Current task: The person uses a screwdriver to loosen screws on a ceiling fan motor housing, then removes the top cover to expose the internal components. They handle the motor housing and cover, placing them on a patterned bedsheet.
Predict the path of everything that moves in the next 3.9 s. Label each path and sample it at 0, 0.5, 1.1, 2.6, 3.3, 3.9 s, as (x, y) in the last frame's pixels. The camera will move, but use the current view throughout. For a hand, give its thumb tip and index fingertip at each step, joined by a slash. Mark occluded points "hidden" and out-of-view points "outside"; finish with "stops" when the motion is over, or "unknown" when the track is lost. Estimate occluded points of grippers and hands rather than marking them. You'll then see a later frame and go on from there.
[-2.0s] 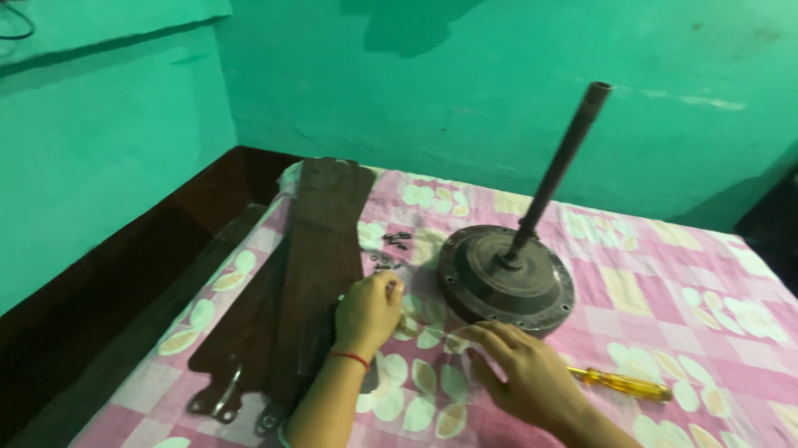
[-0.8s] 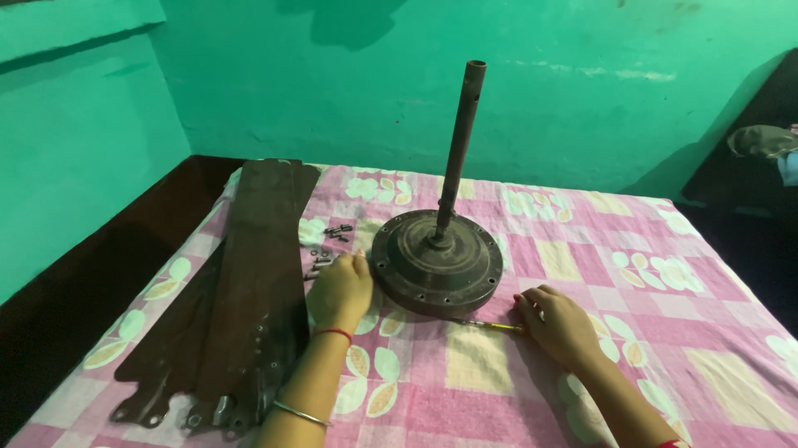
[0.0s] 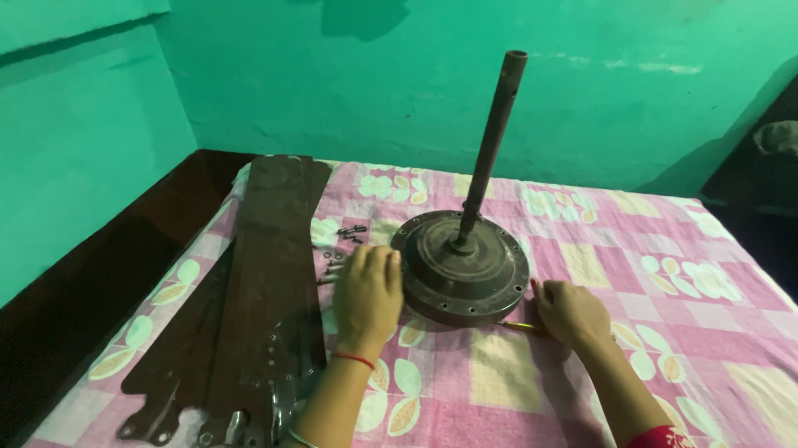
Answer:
left hand: (394, 256)/(390, 255) (408, 271)/(395, 258) (408, 278)/(389, 261) (466, 336)/(403, 240) (477, 329)/(404, 238) (463, 331)/(396, 229)
right hand: (534, 284)/(543, 303) (530, 282)/(530, 270) (520, 282)/(517, 271) (482, 331)/(543, 255) (480, 334)/(541, 254) (477, 335)/(538, 256)

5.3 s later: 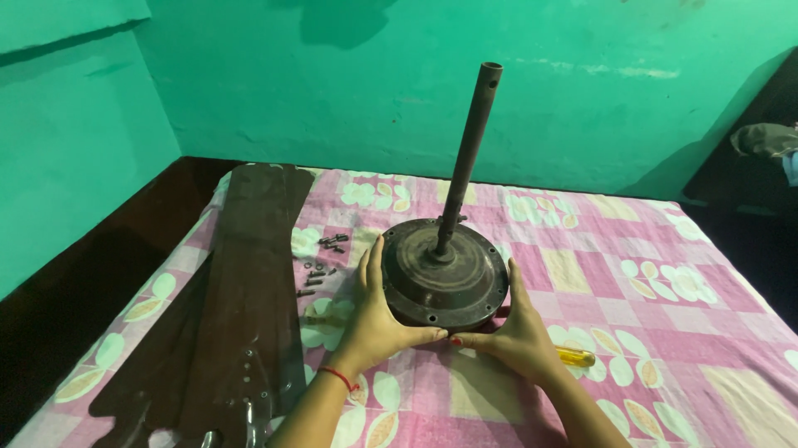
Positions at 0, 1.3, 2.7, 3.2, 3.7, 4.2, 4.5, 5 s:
left hand: (443, 337)/(373, 235) (464, 334)/(381, 248) (444, 332)/(364, 240) (444, 340)/(362, 243) (448, 340)/(367, 242) (449, 339)/(369, 239) (447, 341)/(365, 234) (448, 331)/(384, 243)
right hand: (455, 341)/(515, 258) (473, 335)/(490, 262) (421, 326)/(484, 282) (425, 331)/(500, 274) (439, 332)/(510, 261) (445, 330)/(501, 276) (506, 285)/(531, 255) (510, 272)/(502, 255)

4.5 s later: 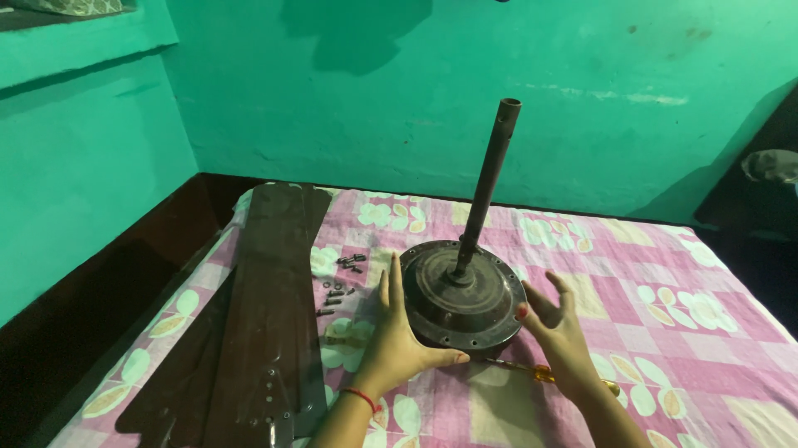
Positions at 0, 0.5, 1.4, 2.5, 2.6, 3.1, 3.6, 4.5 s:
yellow-handled screwdriver: (545, 372) (545, 372) (621, 352) (614, 336) (614, 336) (625, 327) (621, 327) (610, 328)
left hand: (465, 362)/(385, 254) (466, 352)/(403, 263) (457, 352)/(402, 262) (457, 354)/(407, 258) (459, 354)/(407, 258) (477, 355)/(414, 257) (507, 347)/(418, 267) (464, 351)/(409, 270)
right hand: (524, 307)/(547, 277) (528, 294)/(518, 277) (616, 365)/(615, 358) (590, 345)/(592, 327) (588, 341)/(592, 328) (592, 331)/(602, 325) (594, 334)/(600, 328) (585, 335)/(587, 325)

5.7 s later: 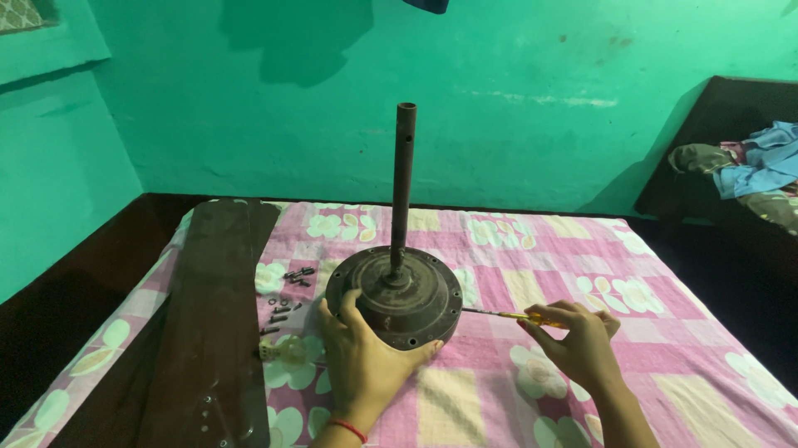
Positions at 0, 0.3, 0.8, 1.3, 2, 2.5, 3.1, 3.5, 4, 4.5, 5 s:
yellow-handled screwdriver: (534, 319) (533, 322) (534, 319) (535, 312) (535, 351) stops
left hand: (435, 344)/(351, 285) (419, 348)/(347, 280) (415, 351)/(349, 282) (415, 354)/(333, 273) (420, 350)/(350, 290) (423, 340)/(332, 271) (379, 335)/(338, 319) (347, 307)/(329, 295) (368, 336)/(342, 319) (347, 325)/(325, 314) (378, 262)/(372, 244)
right hand: (523, 327)/(528, 316) (524, 333)/(527, 320) (525, 331)/(528, 317) (519, 318)/(528, 309) (519, 361)/(522, 326) (489, 334)/(488, 313) (466, 304)/(479, 284) (451, 327)/(456, 300) (469, 312)/(471, 298) (455, 316)/(458, 294) (432, 267)/(426, 260)

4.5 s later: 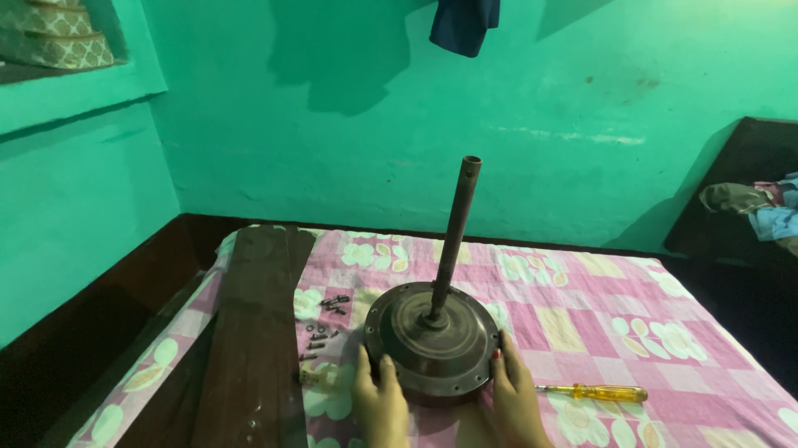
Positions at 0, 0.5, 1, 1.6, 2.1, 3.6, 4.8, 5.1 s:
left hand: (387, 356)/(365, 343) (425, 296)/(418, 278) (435, 287)/(437, 277) (432, 289)/(435, 285) (433, 292)/(435, 285) (425, 308)/(430, 285) stops
right hand: (495, 351)/(496, 329) (475, 302)/(467, 294) (455, 285)/(447, 287) stops

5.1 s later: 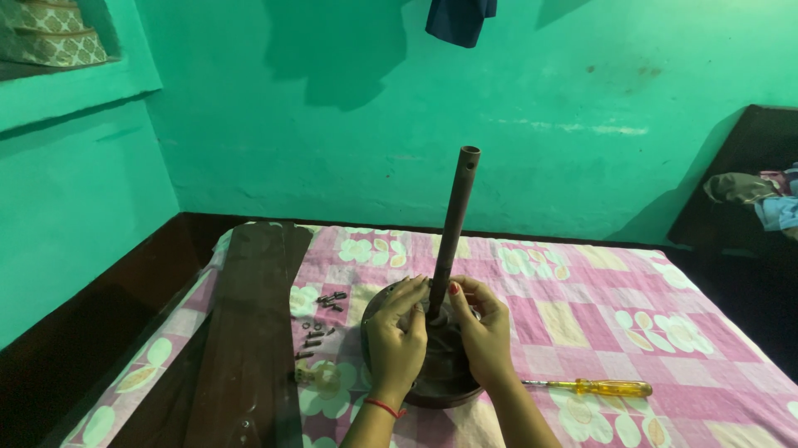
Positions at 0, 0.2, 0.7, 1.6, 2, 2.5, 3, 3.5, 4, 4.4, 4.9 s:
right hand: (452, 289)/(448, 280) (460, 289)/(453, 278) (461, 292)/(461, 271) (455, 291)/(455, 269) (448, 294)/(449, 273) (446, 293)/(450, 267) (456, 290)/(452, 272) (453, 295)/(462, 265) (455, 291)/(447, 276) stops

